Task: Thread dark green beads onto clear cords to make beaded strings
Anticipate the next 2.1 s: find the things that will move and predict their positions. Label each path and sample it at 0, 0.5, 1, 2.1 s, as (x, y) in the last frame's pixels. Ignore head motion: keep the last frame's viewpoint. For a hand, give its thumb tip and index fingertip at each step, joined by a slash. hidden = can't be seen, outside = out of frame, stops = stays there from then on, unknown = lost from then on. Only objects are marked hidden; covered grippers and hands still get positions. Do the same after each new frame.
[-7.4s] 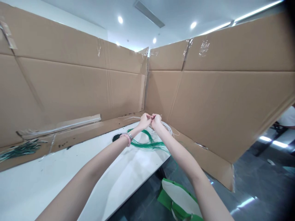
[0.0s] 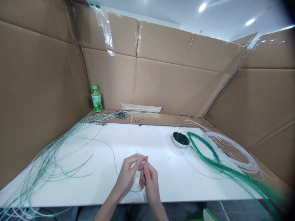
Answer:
thin green cord: (114, 157) (114, 157) (120, 158) (118, 165)
left hand: (143, 158)/(145, 170) (137, 151)/(139, 160) (124, 134)/(124, 138) (123, 137)/(124, 141)
right hand: (146, 163)/(140, 173) (145, 161)/(140, 168) (172, 131)/(173, 130) (175, 137)/(177, 134)

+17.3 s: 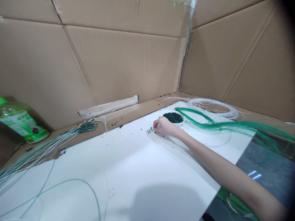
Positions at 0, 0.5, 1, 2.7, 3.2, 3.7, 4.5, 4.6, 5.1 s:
thin green cord: hidden hidden hidden hidden hidden (63, 193) (83, 175) stops
dark green bead: hidden hidden hidden hidden hidden hidden (129, 170) (131, 170) (133, 176)
right hand: (157, 129)/(154, 130) (170, 117)/(168, 118) (157, 115)/(156, 117) unknown

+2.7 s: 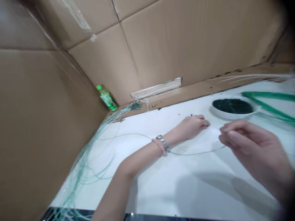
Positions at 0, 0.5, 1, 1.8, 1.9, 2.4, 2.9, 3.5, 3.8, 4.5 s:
thin green cord: hidden hidden (122, 138) (131, 133) (132, 133) (132, 134) (134, 134) (135, 135) (135, 134) (133, 134)
dark green bead: hidden hidden hidden (160, 142) (161, 143) (162, 147) (164, 150) (164, 151) (164, 150) (163, 147)
left hand: (206, 126)/(210, 127) (202, 123)/(201, 127) (162, 133)/(161, 134) (160, 142)/(161, 142) (161, 142)/(162, 143) (162, 150)/(160, 144) (163, 151)/(164, 149) (163, 152)/(166, 151) (164, 150)/(163, 149) (163, 147)/(158, 143)

